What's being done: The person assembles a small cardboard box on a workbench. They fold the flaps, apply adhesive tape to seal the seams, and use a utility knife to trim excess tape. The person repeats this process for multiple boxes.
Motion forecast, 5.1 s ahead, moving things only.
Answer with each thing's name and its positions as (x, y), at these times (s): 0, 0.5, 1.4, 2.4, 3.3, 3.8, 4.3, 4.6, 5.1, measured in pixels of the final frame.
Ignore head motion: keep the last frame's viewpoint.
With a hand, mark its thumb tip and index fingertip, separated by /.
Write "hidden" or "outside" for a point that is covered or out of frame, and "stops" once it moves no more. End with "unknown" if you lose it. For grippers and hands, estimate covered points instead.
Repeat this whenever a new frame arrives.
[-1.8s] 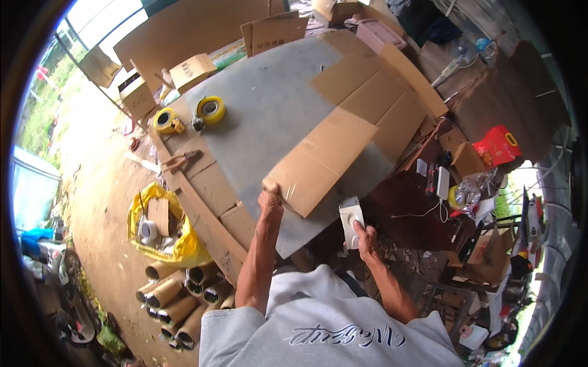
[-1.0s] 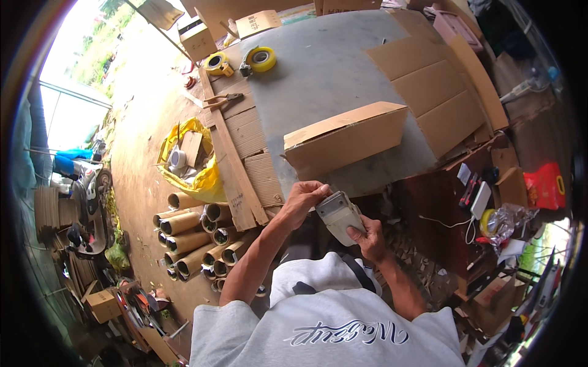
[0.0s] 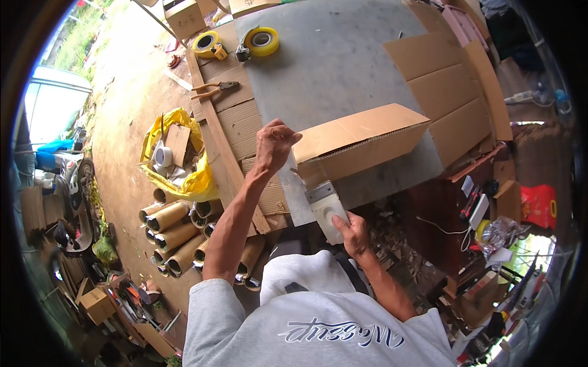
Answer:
narrow brown cardboard box: (360, 143) (360, 143) (361, 144) (342, 103) (376, 152) (372, 147) (347, 103) (350, 128) (376, 159)
white handheld tape dispenser: (328, 212) (325, 207) (315, 200) (312, 184) (333, 217) (342, 233) (321, 181) (317, 189) (330, 224)
left hand: (300, 137)/(296, 137) (302, 138)/(298, 136) (333, 150)/(317, 147) (300, 74)/(286, 88) (344, 160)/(335, 149) (340, 136)/(331, 132) (304, 80)/(296, 92) (311, 112)/(305, 116) (341, 172)/(326, 167)
right hand: (334, 215)/(330, 218) (331, 210)/(324, 212) (321, 201)/(317, 197) (316, 188)/(314, 191) (338, 220)/(335, 217) (348, 238)/(346, 239) (327, 183)/(323, 179) (321, 194)/(320, 191) (336, 230)/(333, 221)

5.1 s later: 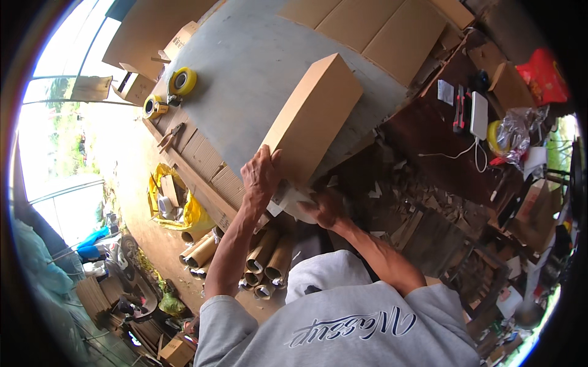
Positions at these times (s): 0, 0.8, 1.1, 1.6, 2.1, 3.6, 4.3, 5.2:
narrow brown cardboard box: (311, 119) (295, 118) (281, 106) (276, 98) stops
white handheld tape dispenser: (297, 203) (315, 210) (280, 192) (255, 168) (277, 181) (297, 156) (291, 126) (295, 130)
left hand: (278, 150)/(267, 153) (247, 127)/(247, 141) (227, 111)/(230, 122) (240, 127)/(240, 115) (239, 135)/(232, 112) (277, 126)/(286, 132) (246, 91)/(249, 92) (267, 111)/(263, 97)
right hand: (300, 206)/(303, 199) (320, 213)/(326, 209) (288, 196)/(292, 189) (253, 168)/(258, 167) (277, 179)/(293, 183) (302, 164)/(308, 160) (295, 120)/(303, 137) (298, 131)/(305, 139)

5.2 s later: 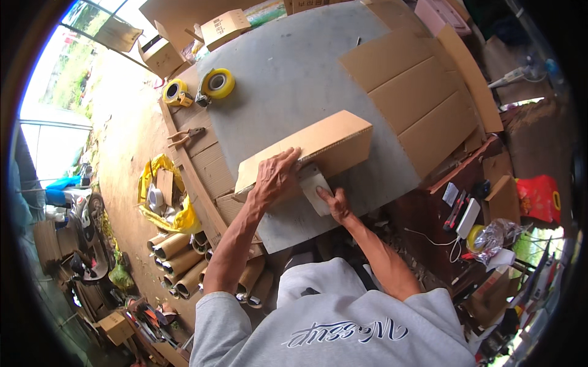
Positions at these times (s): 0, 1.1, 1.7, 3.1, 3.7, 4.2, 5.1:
narrow brown cardboard box: (308, 153) (316, 179) (295, 140) (314, 179) (314, 181) (310, 172) (295, 137)
white handheld tape dispenser: (315, 188) (346, 238) (312, 187) (341, 241) (348, 268) (339, 239) (307, 184)
left hand: (300, 168)/(299, 151) (294, 167)/(296, 154) (274, 113)/(271, 122) (301, 191)/(304, 170) (301, 188)/(299, 174) (292, 167)/(288, 161) (273, 110)/(273, 107)
right hand: (319, 193)/(320, 197) (349, 237)/(347, 238) (319, 190)/(327, 200) (346, 242)/(344, 243) (356, 272)/(348, 274) (348, 242)/(342, 247) (314, 187)/(312, 192)

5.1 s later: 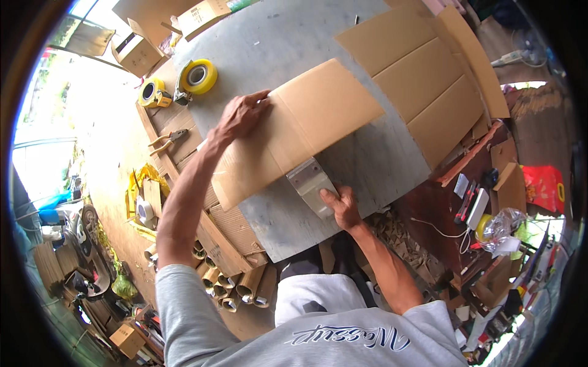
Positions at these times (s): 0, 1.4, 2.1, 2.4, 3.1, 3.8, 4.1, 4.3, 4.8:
narrow brown cardboard box: (294, 130) (312, 193) (300, 172) (289, 146) (316, 186) (313, 189) (313, 180) (312, 174) (319, 188)
white handheld tape dispenser: (313, 186) (350, 255) (339, 242) (314, 206) (327, 216) (335, 220) (337, 220) (337, 231) (400, 200)
left hand: (267, 100)/(266, 96) (288, 192)/(275, 196) (260, 148)/(245, 166) (245, 125)/(240, 141) (304, 189)/(297, 173) (310, 210)/(325, 191) (310, 211)/(326, 195) (320, 221)/(321, 204) (342, 180)/(346, 148)
right hand: (323, 191)/(319, 195) (357, 254)/(351, 252) (345, 242)/(339, 244) (322, 209)/(332, 220) (331, 217)/(335, 220) (336, 215)/(346, 221) (337, 212)/(344, 214) (335, 218)/(344, 219) (392, 205)/(403, 206)

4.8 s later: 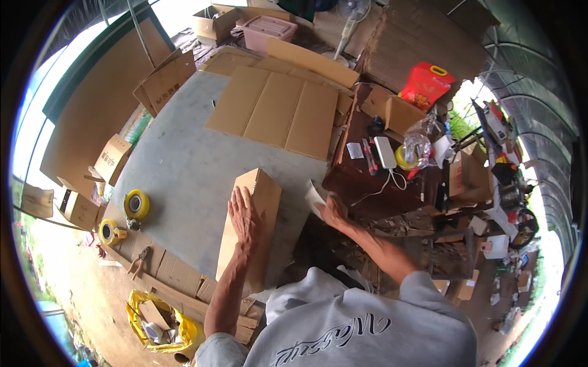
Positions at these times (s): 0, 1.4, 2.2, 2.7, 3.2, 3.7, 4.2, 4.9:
white handheld tape dispenser: (317, 198) (311, 137) stops
red and black utility knife: (371, 155) (371, 155) (365, 139) (344, 137) (278, 187) (275, 191) (274, 189) (342, 146)
left hand: (262, 213)/(246, 191) (254, 233)/(239, 217) (257, 235)/(242, 218) (256, 216)/(243, 220) (261, 206)/(248, 216) (266, 200)/(253, 213) stops
right hand: (314, 205)/(326, 201) (366, 156)/(370, 148) (363, 150)/(369, 148) (347, 150)/(346, 157) (288, 204)/(286, 197) (285, 201)/(287, 197) (284, 197)/(286, 192) (339, 157)/(340, 158)

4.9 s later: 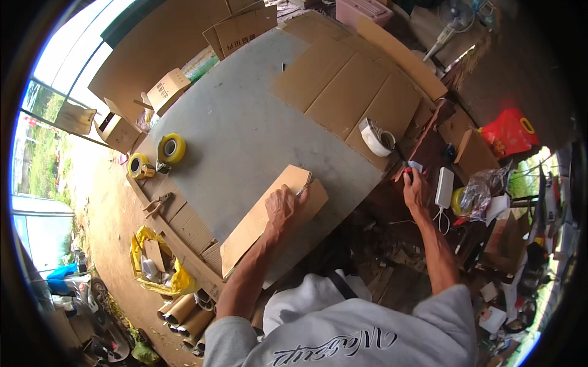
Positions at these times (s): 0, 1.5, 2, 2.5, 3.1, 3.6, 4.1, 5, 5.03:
narrow brown cardboard box: (273, 217) (269, 221) (268, 221) (271, 223) (263, 228) (260, 213) (254, 214) (261, 216) (263, 216)
red and black utility knife: (406, 167) (316, 203) (315, 200) (395, 173) (329, 198) (318, 177) (301, 185) (393, 178) (392, 184)
left hand: (302, 193)/(285, 196) (262, 236)/(249, 224) (268, 232)/(256, 219) (265, 232)/(254, 218) (232, 271)/(227, 275) (224, 240)/(212, 233) (253, 219)/(245, 207) stops
right hand: (398, 173)/(398, 173) (320, 213)/(329, 211) (319, 210)/(328, 208) (387, 179)/(393, 180) (324, 206)/(327, 208) (320, 187)/(322, 188) (305, 195)/(313, 193) (401, 179)/(404, 179) (394, 187)/(399, 186)

